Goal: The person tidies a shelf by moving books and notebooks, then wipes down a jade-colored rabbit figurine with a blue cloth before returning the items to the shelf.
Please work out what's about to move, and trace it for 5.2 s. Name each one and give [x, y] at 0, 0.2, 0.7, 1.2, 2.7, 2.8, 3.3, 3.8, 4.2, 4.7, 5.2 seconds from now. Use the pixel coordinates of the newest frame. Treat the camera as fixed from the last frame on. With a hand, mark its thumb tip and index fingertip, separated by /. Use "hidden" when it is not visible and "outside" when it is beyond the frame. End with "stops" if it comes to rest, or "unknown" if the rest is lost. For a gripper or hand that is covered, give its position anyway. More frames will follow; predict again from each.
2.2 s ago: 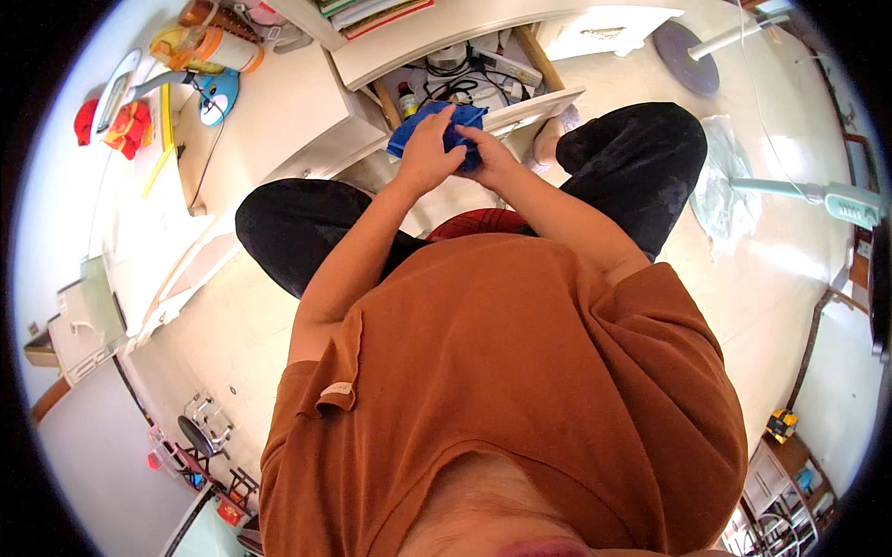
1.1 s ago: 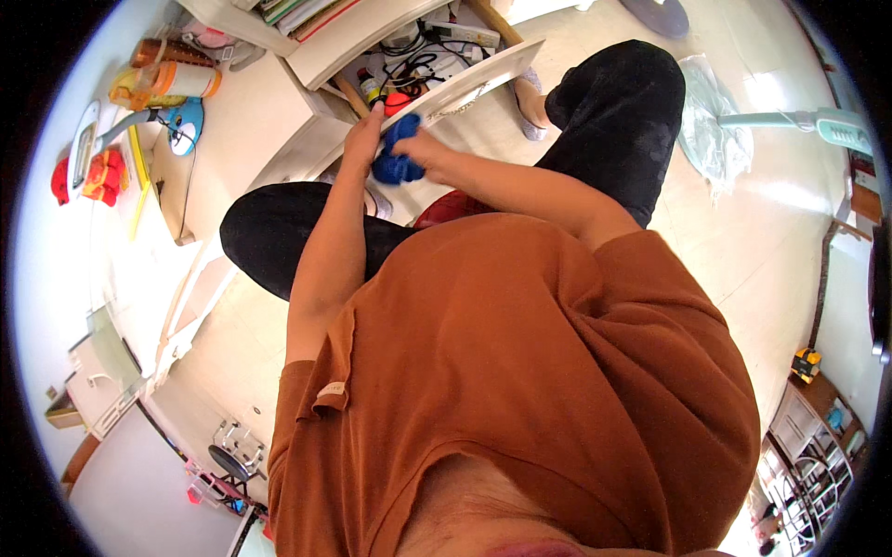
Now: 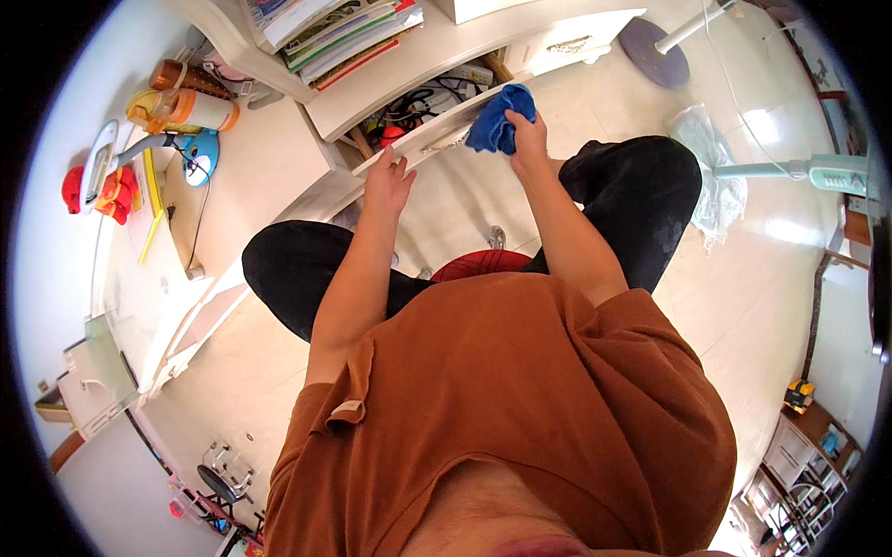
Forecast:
blue cloth: [499, 120] [489, 129] [494, 82] [378, 94] [151, 278] stops
white drawer with metal handle: [443, 131] [432, 112] [415, 101] [395, 109] stops
stack of papers with blue '23' cover: [290, 14] [290, 14] [290, 14] [290, 14] outside outside [336, 26] [294, 180] [259, 194] [256, 179] [256, 179]
left hand: [383, 147]/[392, 152] [373, 131]/[381, 134] [370, 118]/[379, 119] [351, 131]/[382, 133] [274, 44]/[305, 44] [275, 42]/[308, 38] [316, 60]/[323, 54] [278, 213]/[282, 198] [231, 207]/[226, 198] [313, 127]/[317, 125] [310, 68]/[322, 71]
right hand: [505, 111]/[510, 101] [496, 115]/[498, 109] [501, 75]/[509, 67] [369, 111]/[377, 90] outside/[366, 2] outside/[375, 9] [494, 7]/[459, 11] [366, 159]/[365, 159] [292, 190]/[293, 195] [431, 14]/[432, 29] [401, 21]/[401, 25]

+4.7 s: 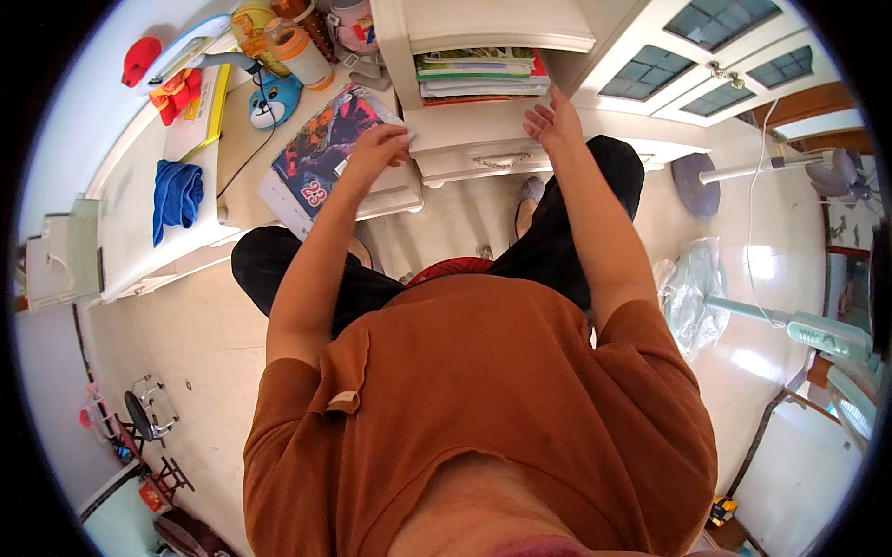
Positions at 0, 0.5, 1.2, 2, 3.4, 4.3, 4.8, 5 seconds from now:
stack of textbooks with teal leaf cover: [481, 75] [481, 73] [497, 97] [479, 132] [314, 147] [306, 153] stops
black notebook with orange booklets: hidden hidden hidden hidden [462, 74] [461, 82] [477, 115] [467, 142]
left hand: [406, 136]/[407, 134] [428, 80]/[432, 86] [423, 120]/[442, 125] [446, 141]/[453, 139] [329, 134]/[305, 109] [324, 144]/[303, 115] [348, 143]/[325, 125] [429, 165]/[432, 162]
right hand: [550, 87]/[540, 97] [521, 79]/[517, 80] [554, 124]/[540, 122] [537, 124]/[522, 127] [352, 190]/[360, 201] [476, 67]/[494, 73] [507, 134]/[508, 133] [504, 160]/[505, 162]

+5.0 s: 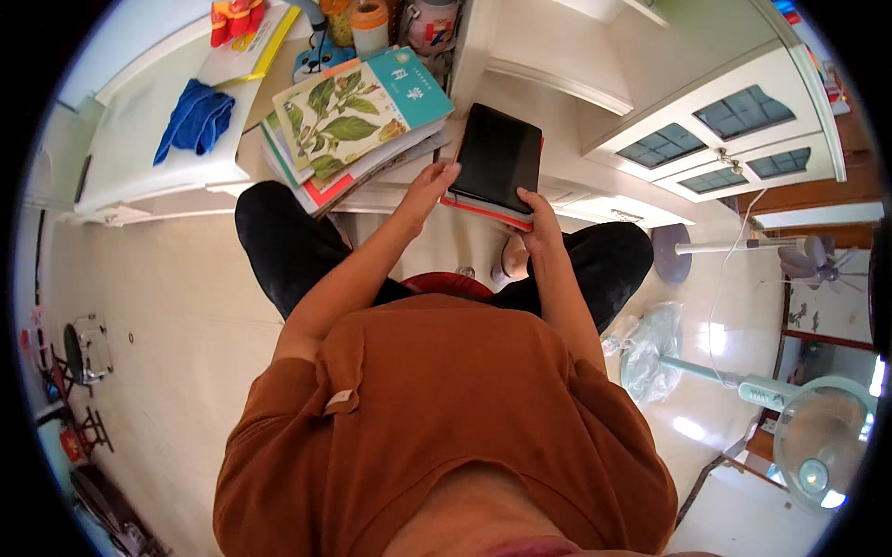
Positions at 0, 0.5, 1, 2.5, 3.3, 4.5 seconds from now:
blue cloth: [197, 120] [197, 120] [197, 120] [641, 60] [593, 30] [615, 75]
black notebook with orange booklets: [495, 163] [430, 162] [356, 88] [347, 77] stops
left hand: [459, 173]/[457, 172] [399, 183]/[398, 150] [315, 108]/[314, 83] [518, 22]/outside [497, 18]/outside [499, 25]/outside
right hand: [523, 189]/[520, 191] [460, 213]/[465, 188] [365, 183]/[365, 171] [592, 61]/[607, 58] [561, 50]/[591, 36] unknown

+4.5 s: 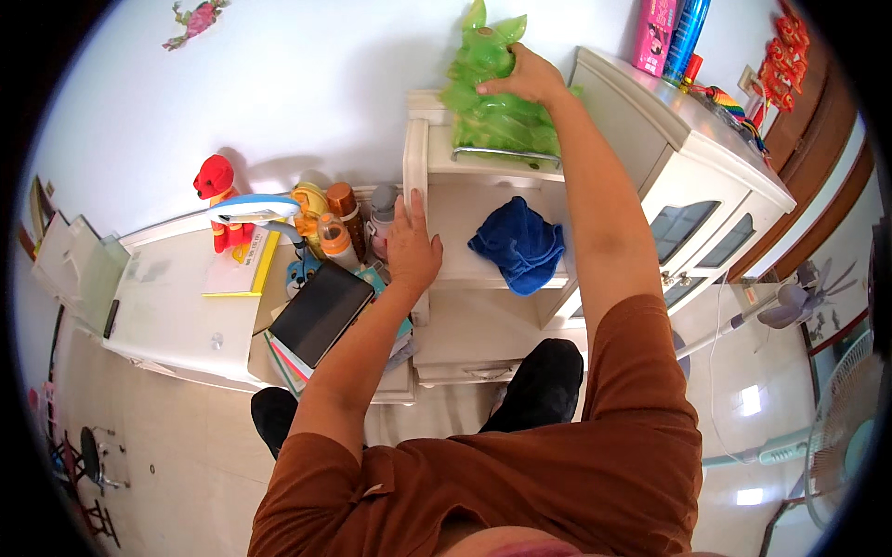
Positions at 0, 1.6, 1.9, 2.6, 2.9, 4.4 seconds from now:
blue cloth: [519, 244] [519, 244] [519, 244] [521, 285] hidden [512, 440]
jade-green rabbit figurine: [502, 95] [487, 236] [490, 285] [441, 319] [471, 355] [471, 414]
left hand: [435, 239]/[412, 192] [340, 256]/[423, 226] [327, 294]/[409, 265] [331, 356]/[379, 312] [398, 389]/[419, 336] [503, 450]/[510, 419]
right hand: [480, 93]/[506, 50] [523, 230]/[531, 152] [538, 282]/[550, 200] [505, 254]/[515, 218] [527, 244]/[534, 227] [523, 457]/[526, 456]

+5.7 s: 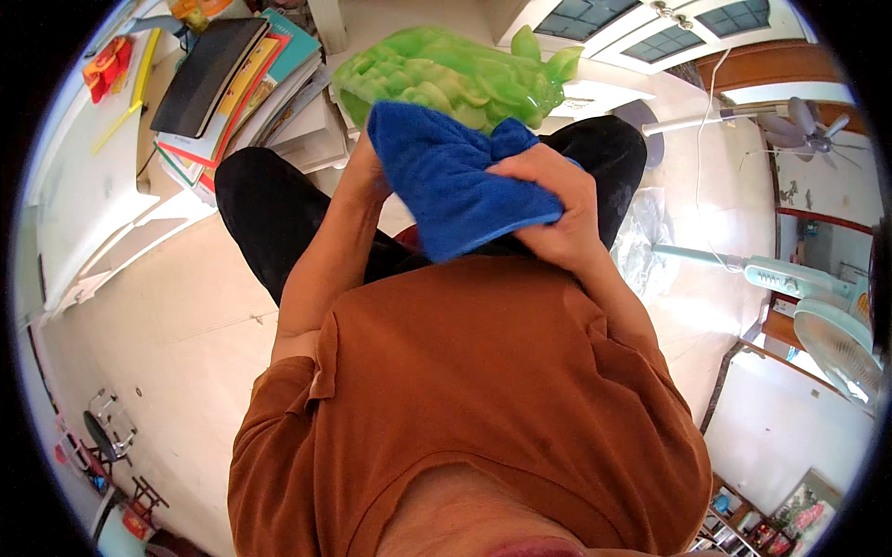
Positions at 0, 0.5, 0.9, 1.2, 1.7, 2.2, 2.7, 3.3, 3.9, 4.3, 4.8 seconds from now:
blue cloth: [460, 178] [530, 143] [508, 98] [499, 86] [483, 67] [453, 73] [444, 71] [417, 14] [470, 31] [435, 32] [437, 8]
jade-green rabbit figurine: [449, 81] [479, 69] [455, 40] [438, 40] [417, 30] [397, 32] [404, 25] [377, 31] [394, 24] [390, 23] [397, 23]
left hand: [413, 107]/[426, 91] [394, 79]/[424, 48] [351, 60]/[383, 36] [351, 60]/[367, 52] [353, 51]/[370, 44] [336, 43]/[357, 34] [409, 30]/outside [398, 29]/[370, 3] [397, 19]/outside stops
right hand: [508, 205]/[496, 173] [543, 106]/[540, 73] [531, 66]/[520, 28] [516, 59]/[508, 15] [478, 46]/[461, 3] [441, 45]/outside [436, 44]/[430, 3] [407, 16]/outside [476, 14]/outside outside [436, 10]/outside

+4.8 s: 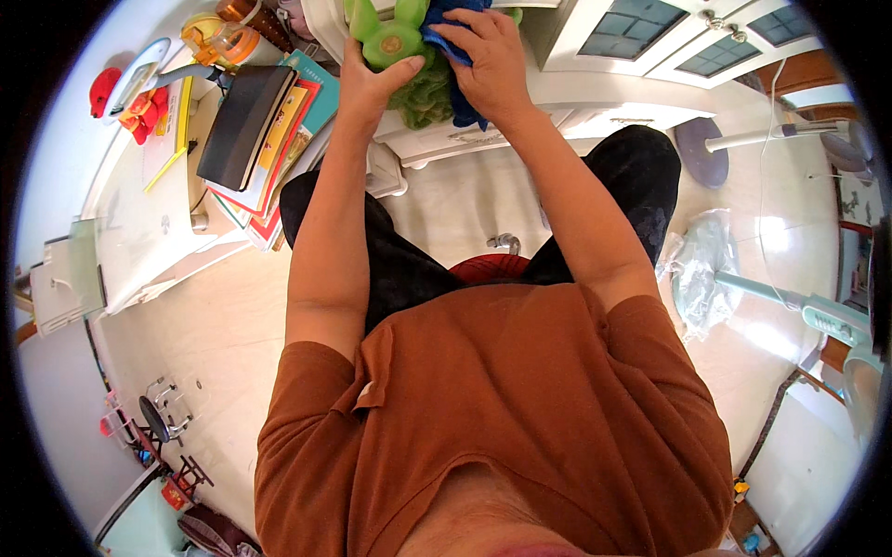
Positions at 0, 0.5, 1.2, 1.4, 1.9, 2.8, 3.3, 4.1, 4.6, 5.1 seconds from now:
blue cloth: [457, 49] [521, 120] [473, 82] [507, 73] [469, 76] [481, 86] [454, 143] [473, 140] [487, 92] [484, 133]
jade-green rabbit figurine: [421, 67] [440, 64] [419, 69] [434, 62] [413, 64] [424, 69] [447, 61] stops
left hand: [419, 61]/[384, 28] [433, 46]/[367, 22] [429, 51]/[372, 25] [432, 49]/[367, 21] [430, 49]/[368, 22] [415, 45]/[362, 26] [429, 38]/[374, 14] [434, 50]/[380, 21] [425, 51]/[374, 24] [418, 47]/[373, 20]
right hand: [458, 49]/[439, 27] [550, 79]/[536, 74] [455, 25]/[465, 5] [515, 32]/[528, 18] [448, 67]/[439, 35] [494, 50]/[501, 34] [447, 148]/[452, 131] [490, 127]/[481, 112] [470, 109]/[478, 91] [498, 126]/[498, 107]

